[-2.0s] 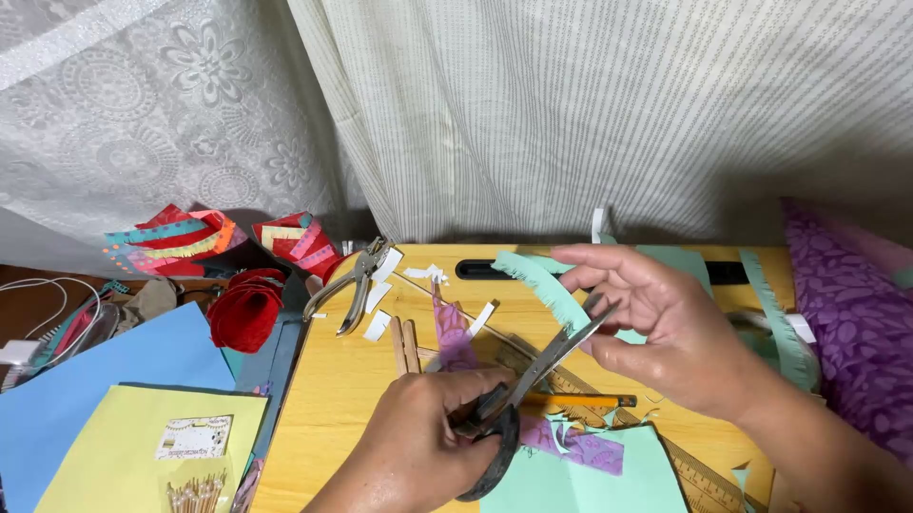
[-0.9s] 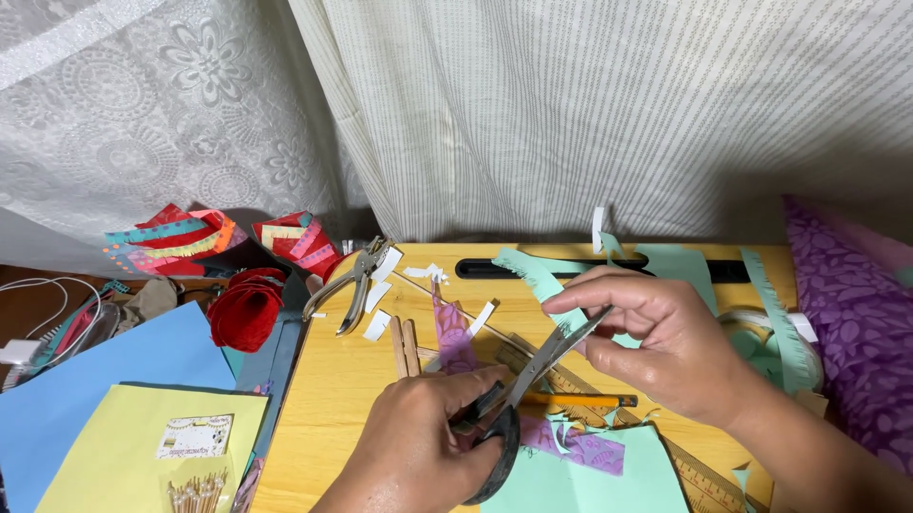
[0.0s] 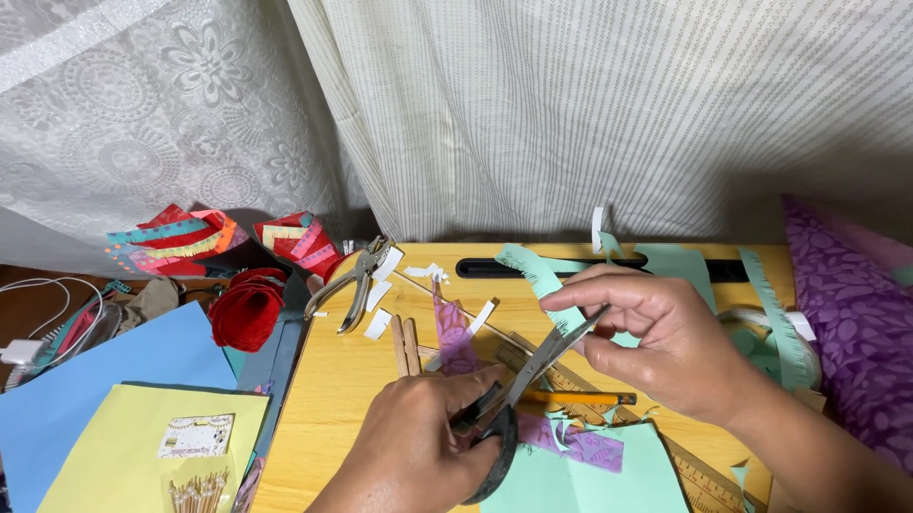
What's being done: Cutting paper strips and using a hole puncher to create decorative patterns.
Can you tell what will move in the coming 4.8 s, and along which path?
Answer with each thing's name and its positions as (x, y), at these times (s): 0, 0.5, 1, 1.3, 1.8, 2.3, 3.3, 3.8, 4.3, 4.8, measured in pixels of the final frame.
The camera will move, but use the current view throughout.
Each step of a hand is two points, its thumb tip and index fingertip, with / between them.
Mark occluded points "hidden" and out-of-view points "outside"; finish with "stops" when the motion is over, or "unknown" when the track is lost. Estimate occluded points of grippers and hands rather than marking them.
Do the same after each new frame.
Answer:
mint green fringed paper strip: (531, 265) (534, 258) (534, 253) (534, 252) (535, 250) (535, 250) (540, 248) (538, 250) stops
left hand: (487, 439)/(513, 404) (484, 436)/(517, 405) (483, 437)/(517, 394) (484, 438)/(517, 388) (482, 437)/(513, 384) (483, 443)/(510, 396) (480, 442)/(509, 388) (489, 445)/(513, 396) (484, 444)/(508, 387) (483, 444)/(515, 394)
right hand: (582, 343)/(547, 308) (578, 344)/(548, 305) (579, 340)/(549, 301) (577, 342)/(547, 300) (578, 341)/(547, 299) (578, 345)/(547, 298) (575, 342)/(549, 289) (581, 347)/(549, 295) stops

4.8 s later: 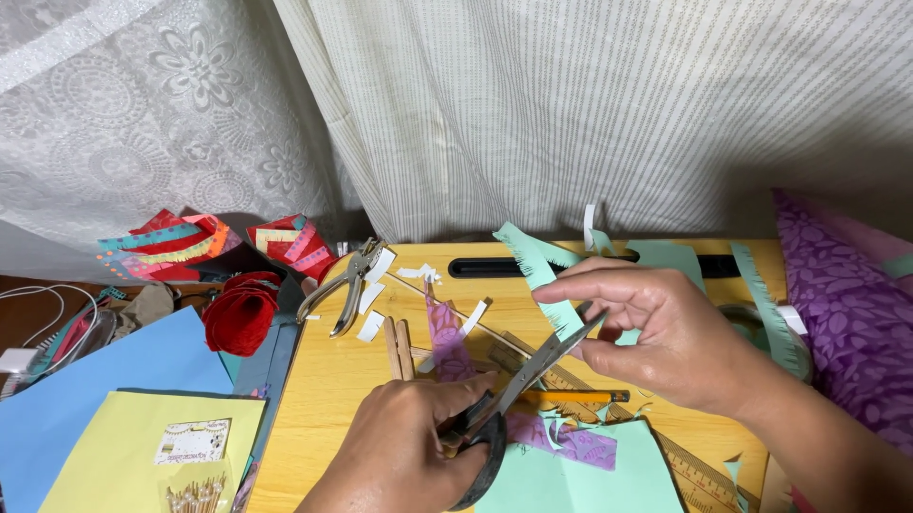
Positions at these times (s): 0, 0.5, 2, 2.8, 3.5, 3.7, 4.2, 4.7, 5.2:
left hand: (476, 445)/(508, 393) (478, 446)/(508, 395) (475, 449)/(505, 386) (478, 446)/(503, 384) (473, 451)/(505, 391) (476, 448)/(510, 391) (464, 446)/(492, 384) (472, 452)/(510, 383) (475, 449)/(508, 384)
right hand: (572, 348)/(536, 299) (575, 348)/(536, 300) (573, 349)/(542, 298) (573, 347)/(540, 303) (572, 349)/(538, 303) (573, 350)/(540, 301) (610, 326)/(554, 285) (582, 318)/(552, 300) (575, 321)/(547, 312)

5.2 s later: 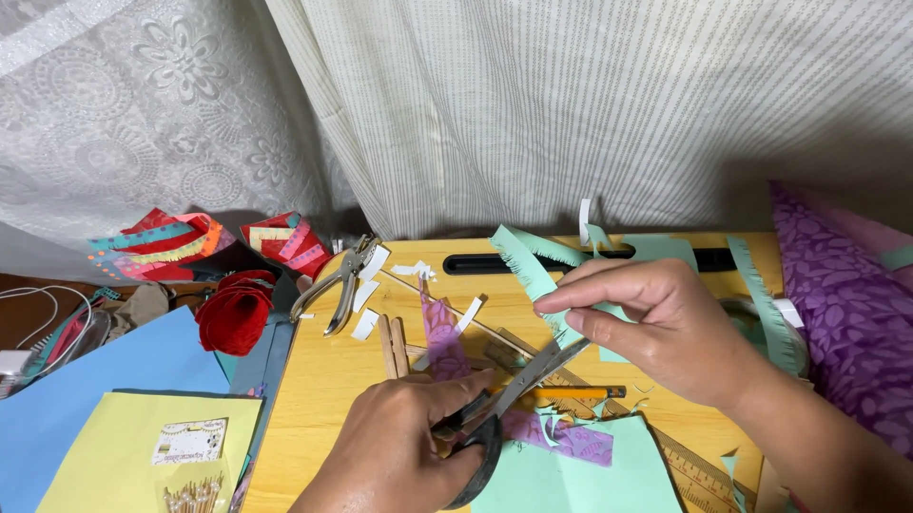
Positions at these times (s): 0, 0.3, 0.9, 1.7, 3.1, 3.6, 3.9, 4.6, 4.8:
black-handled scissors: (506, 395) (505, 396) (505, 395) (502, 395) (506, 398) (500, 419) (531, 482) stops
mint green fringed paper strip: (516, 251) (514, 251) (515, 250) (515, 250) (502, 255) (515, 242) (503, 242) (475, 274) (479, 274)
left hand: (470, 447)/(503, 381) (471, 447)/(496, 381) (468, 449)/(496, 384) (467, 452)/(489, 379) (475, 450)/(506, 394) (457, 476)/(465, 387) (515, 495)/(530, 426) (518, 496)/(509, 478) (525, 482)/(518, 464)
right hand: (570, 317)/(541, 309) (568, 317)/(539, 312) (568, 318)/(538, 312) (570, 317)/(541, 310) (555, 326)/(527, 320) (571, 315)/(546, 290) (575, 308)/(556, 295) (549, 362)/(531, 361) (543, 362)/(528, 361)

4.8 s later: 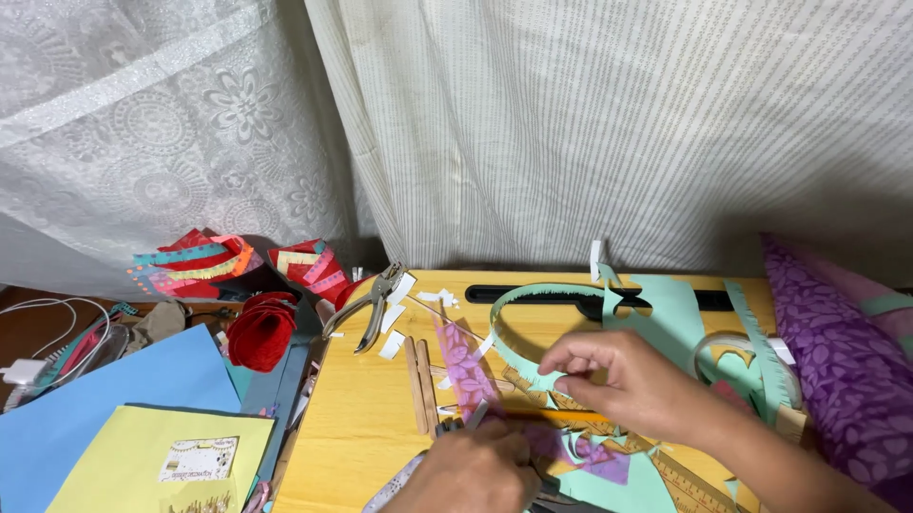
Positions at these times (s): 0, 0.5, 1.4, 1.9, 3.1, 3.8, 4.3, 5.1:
mint green fringed paper strip: (499, 301) (557, 390) (553, 332) (529, 367) (591, 328) (510, 308) (535, 308) (530, 305)
left hand: (538, 495)/(532, 478) (525, 413)/(520, 407) (446, 347)/(440, 367) (491, 370)/(488, 389) (536, 403)/(515, 337) (478, 357)/(456, 343) (470, 357)/(460, 363) (480, 365)/(487, 362)
right hand: (556, 383)/(542, 381) (553, 395)/(544, 392) (652, 313)/(634, 302) (556, 360)/(521, 345) (584, 315)/(570, 328) (546, 385)/(539, 336) (570, 353)/(564, 305) (561, 345)/(582, 343)

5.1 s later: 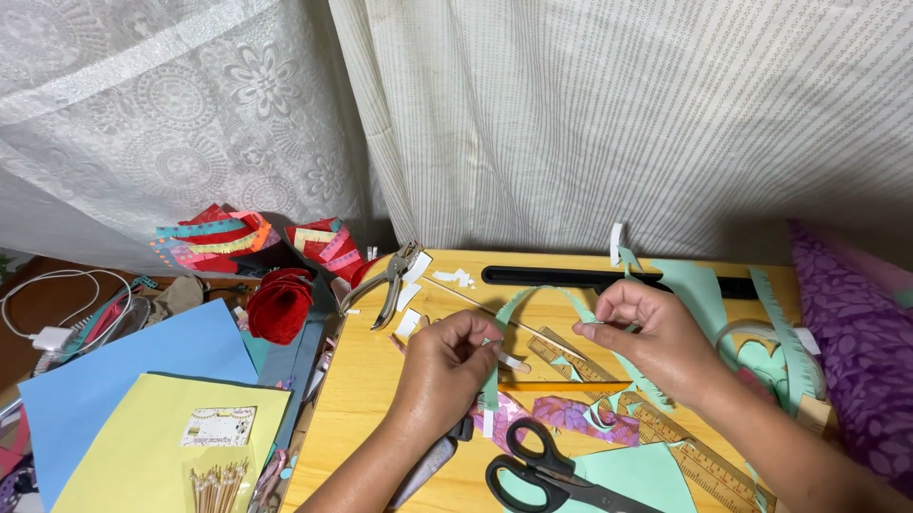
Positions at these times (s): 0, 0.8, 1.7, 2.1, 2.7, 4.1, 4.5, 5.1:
mint green fringed paper strip: (549, 288) (539, 294) (527, 302) (527, 304) (519, 306) (514, 262) (530, 266) (529, 264)
left hand: (496, 346)/(504, 343) (498, 341)/(490, 328) (509, 350)/(507, 351) (508, 349)/(505, 352) (505, 353)/(502, 354) (522, 356)/(503, 363) (535, 372)/(511, 382) (534, 376)/(506, 385)
right hand: (579, 330)/(601, 328) (580, 347)/(568, 338) (578, 346)/(556, 331) (565, 363)/(553, 333) (560, 364)/(548, 339) (555, 367)/(540, 334) (553, 369)/(543, 323) (551, 378)/(540, 318)

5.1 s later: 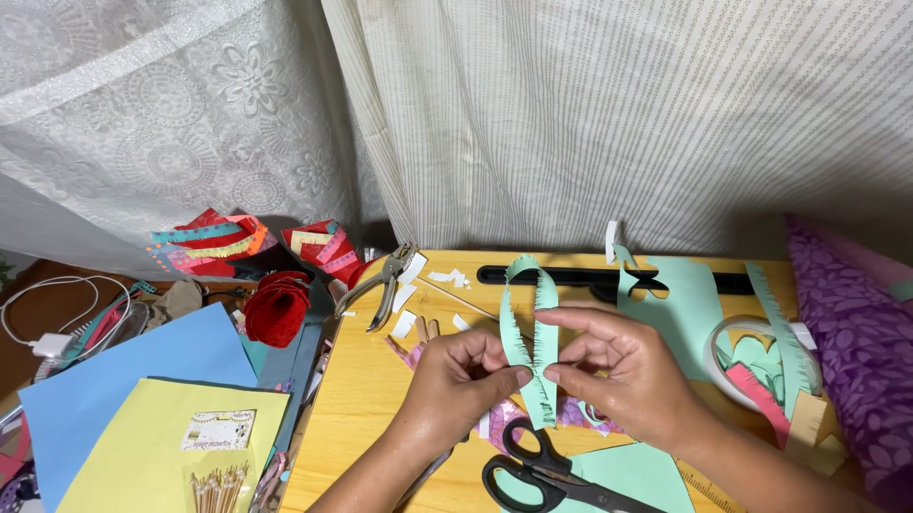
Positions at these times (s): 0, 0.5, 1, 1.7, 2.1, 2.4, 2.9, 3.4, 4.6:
mint green fringed paper strip: (524, 262) (522, 262) (521, 271) (519, 271) (516, 263) (559, 273) (525, 324) (568, 331) (537, 390)
left hand: (530, 374)/(502, 383) (530, 372)/(510, 378) (525, 368)/(511, 374) (526, 369)/(510, 379) (517, 362)/(508, 366) (507, 343)/(489, 315) (510, 352)/(512, 344) (476, 336)/(497, 305) (513, 352)/(484, 283)
right hand: (547, 376)/(535, 316) (540, 381)/(534, 328) (540, 378)/(533, 310) (540, 383)/(532, 306) (561, 350)/(554, 319) (580, 320)/(595, 302) (574, 335)/(564, 312) (629, 348)/(586, 318) (547, 349)/(552, 358)

